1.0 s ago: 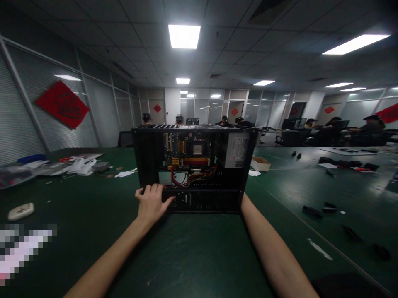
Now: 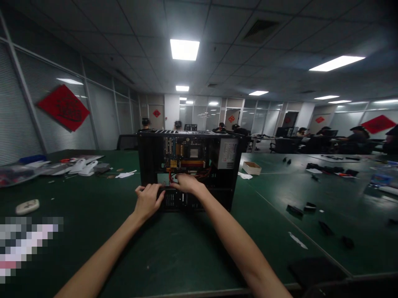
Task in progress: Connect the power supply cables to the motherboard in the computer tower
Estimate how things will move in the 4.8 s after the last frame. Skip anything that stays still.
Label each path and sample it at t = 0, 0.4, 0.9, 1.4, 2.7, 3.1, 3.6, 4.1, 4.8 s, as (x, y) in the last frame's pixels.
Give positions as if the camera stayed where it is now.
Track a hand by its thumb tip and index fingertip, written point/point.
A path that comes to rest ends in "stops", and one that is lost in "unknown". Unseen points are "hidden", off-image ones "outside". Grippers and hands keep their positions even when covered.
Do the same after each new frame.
multicolored power cable bundle with connector: (175, 179) (185, 167) (198, 155) (198, 159) (192, 160) (193, 162) (192, 176) stops
left hand: (163, 191)/(163, 188) (166, 183)/(166, 175) (193, 167)/(195, 146) (196, 172)/(197, 147) (186, 160)/(187, 151) (187, 161)/(187, 155) (188, 170)/(191, 167) (191, 173)/(193, 174) (188, 174)/(190, 174)
right hand: (171, 186)/(176, 182) (186, 164)/(186, 166) (204, 154)/(204, 159) (194, 165)/(196, 159) (191, 152)/(191, 159) (195, 153)/(190, 148) (198, 170)/(193, 169) (201, 175)/(198, 174) (200, 176)/(197, 175)

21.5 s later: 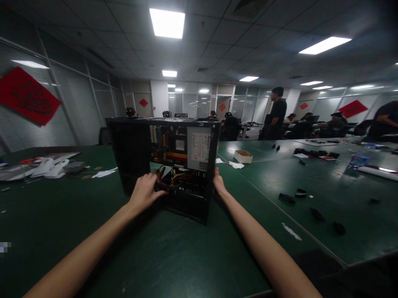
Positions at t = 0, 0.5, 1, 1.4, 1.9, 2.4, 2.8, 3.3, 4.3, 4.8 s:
black open computer tower: (163, 167) (177, 160) (169, 162) stops
multicolored power cable bundle with connector: (168, 178) (168, 178) (164, 171) (166, 171) (165, 164) (167, 154) (163, 155) (164, 156) (166, 159) (165, 155)
left hand: (166, 190)/(159, 184) (171, 184)/(171, 182) (161, 174)/(166, 166) (164, 174)/(166, 174) (165, 159)/(168, 157) (166, 158)/(165, 153) (165, 159)/(166, 145) (166, 160)/(169, 146) (172, 154)/(174, 148) (165, 154)/(167, 149)

